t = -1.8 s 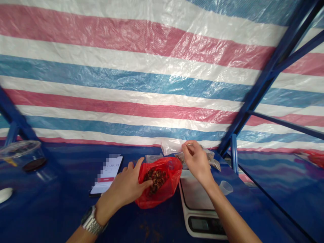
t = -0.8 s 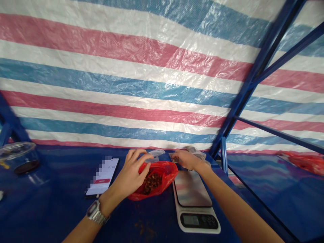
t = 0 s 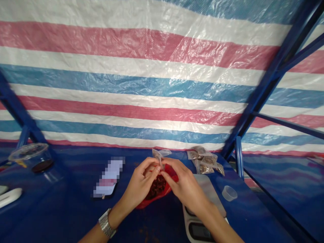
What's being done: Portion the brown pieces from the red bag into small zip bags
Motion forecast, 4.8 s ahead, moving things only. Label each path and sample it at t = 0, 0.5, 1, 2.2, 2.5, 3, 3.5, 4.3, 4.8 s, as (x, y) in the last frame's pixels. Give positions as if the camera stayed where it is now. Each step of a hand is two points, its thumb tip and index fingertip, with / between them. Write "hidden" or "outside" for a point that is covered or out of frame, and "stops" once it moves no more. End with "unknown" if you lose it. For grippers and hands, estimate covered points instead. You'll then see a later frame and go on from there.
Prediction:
small clear zip bag: (158, 157) (159, 154) (165, 159) (154, 161) (160, 169) (160, 171) (162, 168) (186, 151) (184, 160)
left hand: (160, 166)/(161, 166) (162, 168)/(162, 168) (161, 169)/(163, 173) (157, 169)/(149, 155) (162, 181)/(160, 157) (160, 182)/(163, 165) (159, 176)/(162, 165) (156, 169)/(157, 155) (153, 166)/(157, 159)
right hand: (163, 172)/(159, 164) (164, 170)/(159, 168) (163, 171)/(163, 176) (168, 172)/(163, 171) (163, 171)/(161, 159) (167, 169)/(162, 162) (171, 166)/(165, 167) (194, 152)/(193, 151) (212, 158)/(211, 155)

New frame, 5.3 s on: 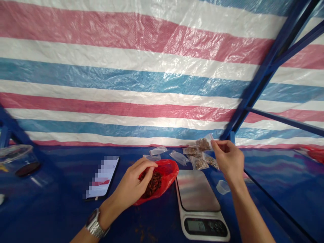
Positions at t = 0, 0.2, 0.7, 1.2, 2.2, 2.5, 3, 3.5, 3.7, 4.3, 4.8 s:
small clear zip bag: (205, 144) (187, 141) (155, 157) (156, 159) (154, 169) (156, 167) (154, 168) (147, 153) (142, 154) (144, 157) (144, 157)
small clear zip bag: (211, 161) (211, 161) (211, 161) (211, 161) (211, 161) (211, 161) (211, 161) (211, 161) (207, 161) (200, 160) (199, 142)
left hand: (152, 167)/(157, 168) (158, 171)/(161, 172) (155, 168)/(158, 172) (152, 163)/(153, 169) (159, 180)/(156, 159) (157, 178)/(160, 164) (156, 176)/(158, 161) (144, 159)/(143, 149) (141, 157)/(140, 149) (140, 157)/(145, 159) (150, 164)/(154, 171)
right hand: (210, 141)/(211, 145) (186, 152)/(188, 157) (159, 171)/(160, 177) (163, 167)/(161, 169) (161, 168)/(158, 157) (162, 168)/(159, 158) (162, 169)/(156, 164) (173, 157)/(171, 151) (194, 149)/(192, 146) (200, 158)/(202, 158) (202, 144)/(207, 137)

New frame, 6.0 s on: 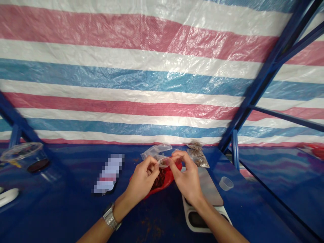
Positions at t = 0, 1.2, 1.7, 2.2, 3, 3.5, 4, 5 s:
small clear zip bag: (164, 161) (159, 165) (159, 163) (139, 145) (152, 154) stops
small clear zip bag: (199, 159) (199, 159) (199, 159) (199, 159) (194, 151) (186, 153) (166, 161) (162, 158)
left hand: (161, 164)/(157, 169) (163, 175)/(161, 156) (163, 171)/(162, 158) (142, 148)/(139, 140) (148, 157)/(153, 154) (146, 153)/(152, 151) (162, 165)/(163, 167) (163, 165)/(161, 168)
right hand: (171, 159)/(171, 159) (164, 165)/(165, 151) (165, 165)/(165, 151) (200, 151)/(196, 149) (196, 144)/(194, 144) (186, 150)/(180, 147) (169, 165)/(163, 158) (165, 166)/(163, 169)

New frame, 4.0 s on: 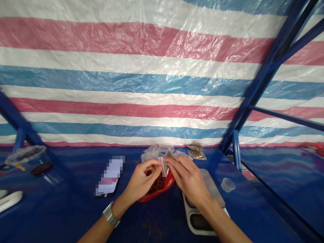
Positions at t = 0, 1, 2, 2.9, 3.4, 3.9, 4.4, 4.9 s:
small clear zip bag: (166, 162) (161, 159) (160, 162) (161, 160) (162, 166) (161, 164) (161, 163) (141, 146)
left hand: (163, 167)/(164, 168) (163, 166)/(162, 169) (162, 167)/(160, 171) (163, 169)/(158, 156) (163, 176)/(161, 154) (163, 175)/(162, 155) (162, 172)/(162, 155) (143, 152)/(139, 141)
right hand: (170, 166)/(164, 160) (166, 168)/(164, 170) (167, 167)/(165, 170) (165, 165)/(166, 152) (166, 164)/(166, 153) (165, 165)/(166, 154) (167, 164)/(167, 154) (194, 151)/(192, 149)

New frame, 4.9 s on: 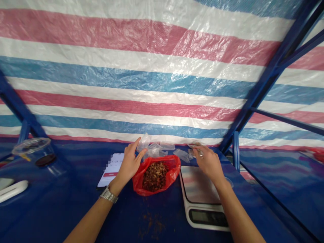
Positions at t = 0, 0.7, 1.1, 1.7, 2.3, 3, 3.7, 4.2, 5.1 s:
small clear zip bag: (144, 142) (152, 150) (152, 150) hidden hidden hidden hidden hidden hidden
small clear zip bag: (194, 153) (197, 140) (182, 141) (165, 153) (162, 154) (163, 153) (163, 153) (160, 153) (163, 160)
left hand: (145, 148)/(141, 138) (143, 147)/(146, 144) (146, 157)/(150, 151) (160, 155)/(160, 162) (162, 158)/(160, 161) (163, 161)/(163, 160) (163, 161)/(163, 162) (156, 151)/(155, 154) (167, 171)/(164, 150)
right hand: (195, 149)/(193, 148) (200, 144)/(197, 142) (189, 148)/(184, 145) (175, 161)/(165, 158) (169, 163)/(167, 158) (167, 163)/(164, 164) (167, 162)/(166, 166) (169, 162)/(164, 162) (169, 161)/(170, 150)

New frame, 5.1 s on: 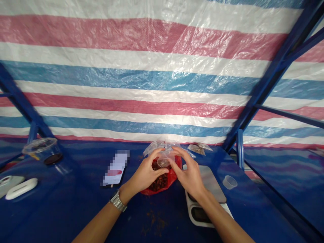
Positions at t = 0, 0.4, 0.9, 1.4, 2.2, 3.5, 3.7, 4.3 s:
small clear zip bag: (165, 158) (163, 150) (155, 148) (157, 147) hidden hidden hidden hidden
small clear zip bag: (196, 149) (196, 149) (196, 149) (196, 148) (177, 152) (165, 160) (161, 154) (158, 151)
left hand: (169, 169)/(166, 149) (165, 161)/(160, 146) (149, 149)/(148, 140) (150, 151)/(153, 150) (167, 162)/(169, 165) (163, 165)/(161, 168) (161, 153)/(162, 157) (163, 158)/(157, 143)
right hand: (171, 159)/(172, 148) (175, 156)/(177, 144) (200, 148)/(196, 151) (201, 150)/(198, 148) (174, 158)/(179, 141) (173, 161)/(173, 155) (171, 163)/(166, 158) (175, 162)/(169, 152)

